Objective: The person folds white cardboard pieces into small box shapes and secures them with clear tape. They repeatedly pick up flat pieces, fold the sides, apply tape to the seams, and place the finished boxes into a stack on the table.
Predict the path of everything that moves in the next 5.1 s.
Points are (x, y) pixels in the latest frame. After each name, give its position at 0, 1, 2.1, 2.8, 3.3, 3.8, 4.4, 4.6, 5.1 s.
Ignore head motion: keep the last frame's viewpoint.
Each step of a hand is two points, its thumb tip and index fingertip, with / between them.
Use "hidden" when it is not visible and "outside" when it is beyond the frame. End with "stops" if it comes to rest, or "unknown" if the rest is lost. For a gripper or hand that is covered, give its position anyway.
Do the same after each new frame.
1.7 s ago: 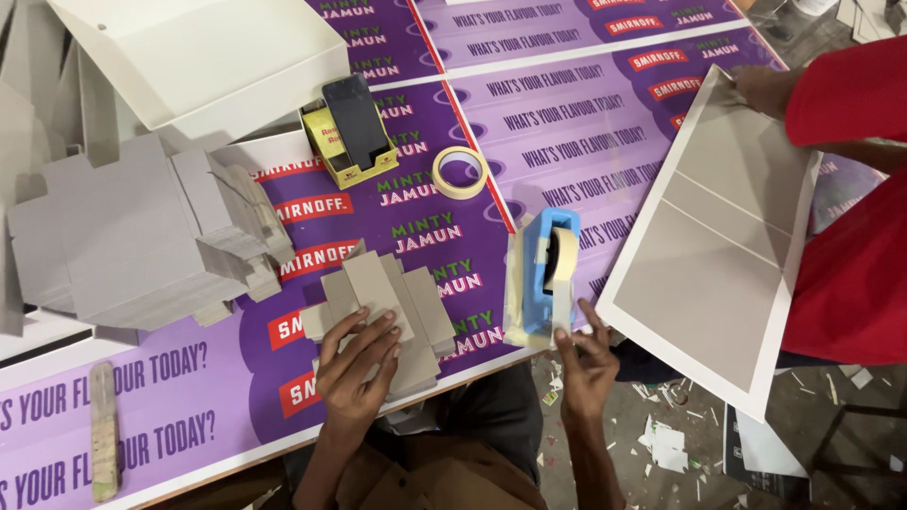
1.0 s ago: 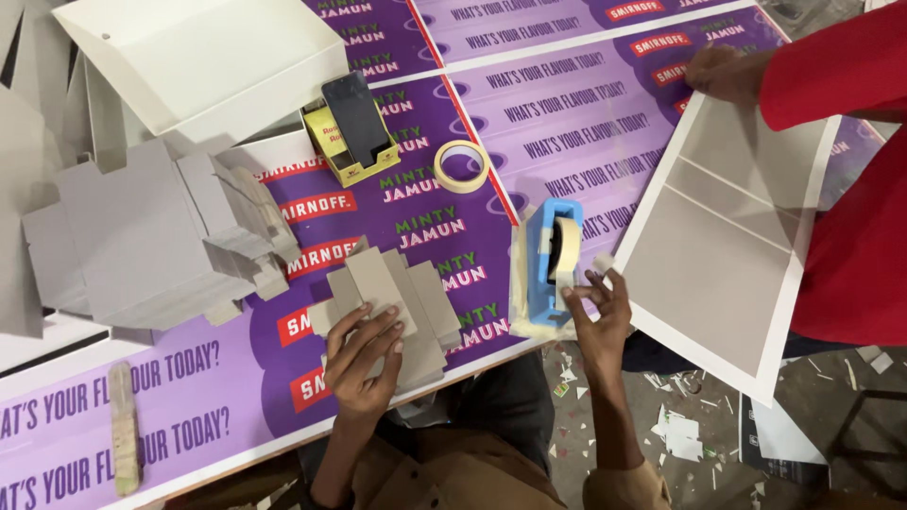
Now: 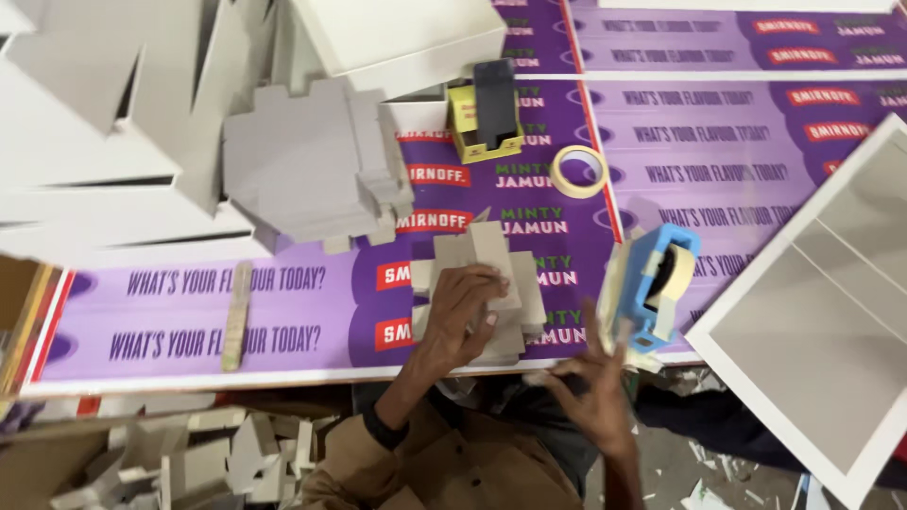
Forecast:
small folded grey cardboard box: (489, 269) (496, 276) (481, 281) (486, 280) (485, 276) (488, 275) (518, 315) (515, 337) (505, 322)
short strip of tape: (624, 331) (545, 282) (546, 306) (533, 323) (523, 304) (530, 313) hidden hidden hidden
short strip of tape: (536, 377) (507, 321) hidden hidden hidden hidden hidden hidden hidden
left hand: (499, 314)/(503, 295) (495, 312)/(509, 283) (484, 321)/(473, 292) (507, 328)/(504, 314) (504, 342)/(510, 307) (523, 329)/(520, 311) (471, 338)/(430, 270) (495, 357)/(493, 293) (504, 333)/(490, 296)
right hand: (545, 378)/(586, 328) (504, 324)/(543, 275) (512, 322)/(550, 281) (541, 328)/(540, 317) (521, 310)/(544, 273) (522, 320)/(554, 287) (561, 335)/(571, 307) (560, 350)/(552, 327) (540, 338)/(543, 304)

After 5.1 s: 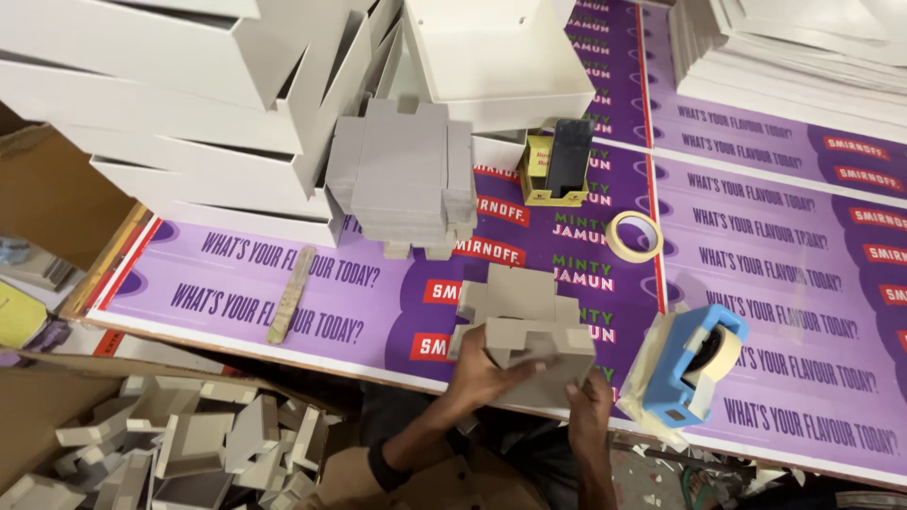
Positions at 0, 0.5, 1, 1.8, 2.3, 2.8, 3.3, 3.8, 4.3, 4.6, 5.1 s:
small folded grey cardboard box: (539, 363) (534, 304) (542, 309) (543, 316) (549, 305) (551, 304) (548, 303) (545, 304) (551, 303) stops
short strip of tape: hidden hidden hidden hidden (702, 401) (690, 420) (778, 432) (771, 429) (717, 452) (638, 335) (610, 325)
short strip of tape: hidden hidden hidden hidden hidden hidden (697, 399) (692, 414) (612, 422) (568, 357) (562, 346)
left hand: (540, 372)/(531, 334) (548, 353)/(527, 302) (552, 355)/(562, 327) (547, 355)/(560, 334) (552, 349)/(563, 333) (552, 348)/(562, 333) (548, 349)/(559, 334) (550, 347)/(560, 332) (552, 350)/(563, 326) (555, 364)/(565, 324) (560, 363)/(570, 323)
right hand: (568, 387)/(577, 354) (540, 344)/(534, 338) (553, 358)/(557, 347) (553, 370)/(569, 352) (723, 411)/(711, 400) (680, 431)/(675, 433) (744, 445)/(773, 434) (694, 424)/(765, 426) (608, 428)/(655, 411) (567, 362)/(633, 330) (561, 350)/(611, 325)

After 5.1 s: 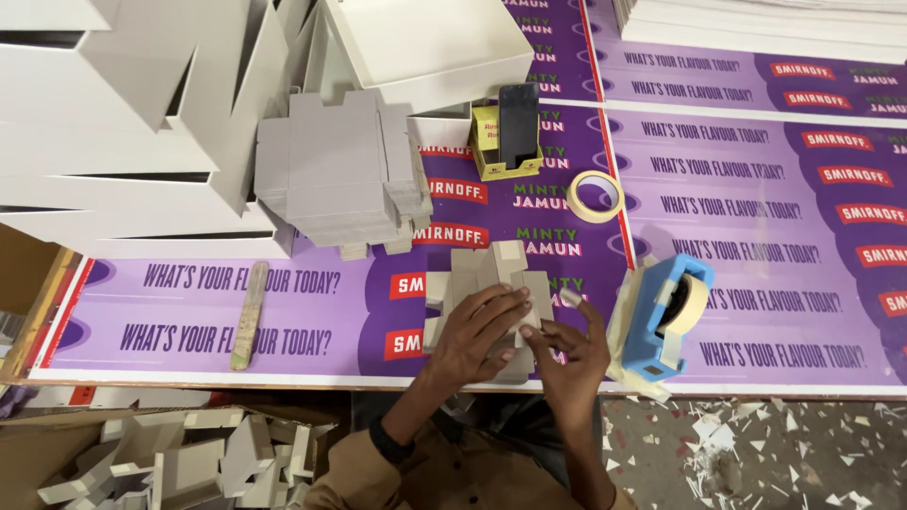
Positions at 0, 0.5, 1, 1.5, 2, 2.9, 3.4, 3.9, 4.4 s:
small folded grey cardboard box: (510, 288) (505, 294) (504, 292) (479, 306) (505, 301) (508, 299) (509, 301) (506, 298) (553, 311)
short strip of tape: (570, 297) (557, 290) (541, 275) (568, 312) (551, 318) (537, 352) (528, 337) (526, 340) hidden
left hand: (520, 348)/(526, 304) (516, 334)/(513, 317) (511, 347)/(503, 303) (465, 328)/(447, 299) (503, 345)/(499, 323) (512, 344)/(511, 333) (517, 353)/(527, 322) (527, 346)/(526, 327) (435, 343)/(422, 314)
right hand: (524, 331)/(570, 298) (514, 334)/(555, 291) (510, 328)/(537, 282) (524, 350)/(574, 305) (512, 345)/(551, 299) (535, 349)/(566, 318) (526, 338)/(552, 301) (523, 343)/(559, 311) (581, 333)/(626, 306)

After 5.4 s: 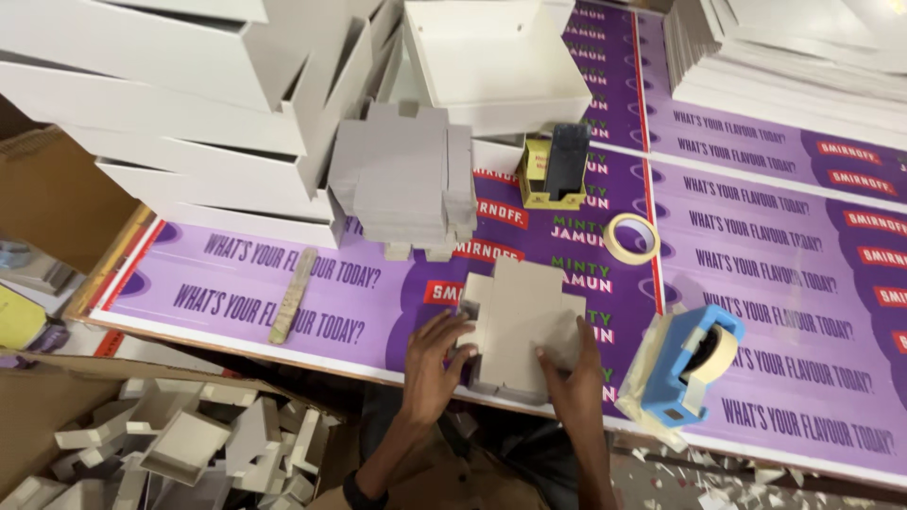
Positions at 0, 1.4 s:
flat grey cardboard blank: (523, 326) (531, 351)
left hand: (472, 348)/(471, 327) (479, 342)/(460, 302)
right hand: (541, 350)/(583, 320) (556, 413)/(549, 398)

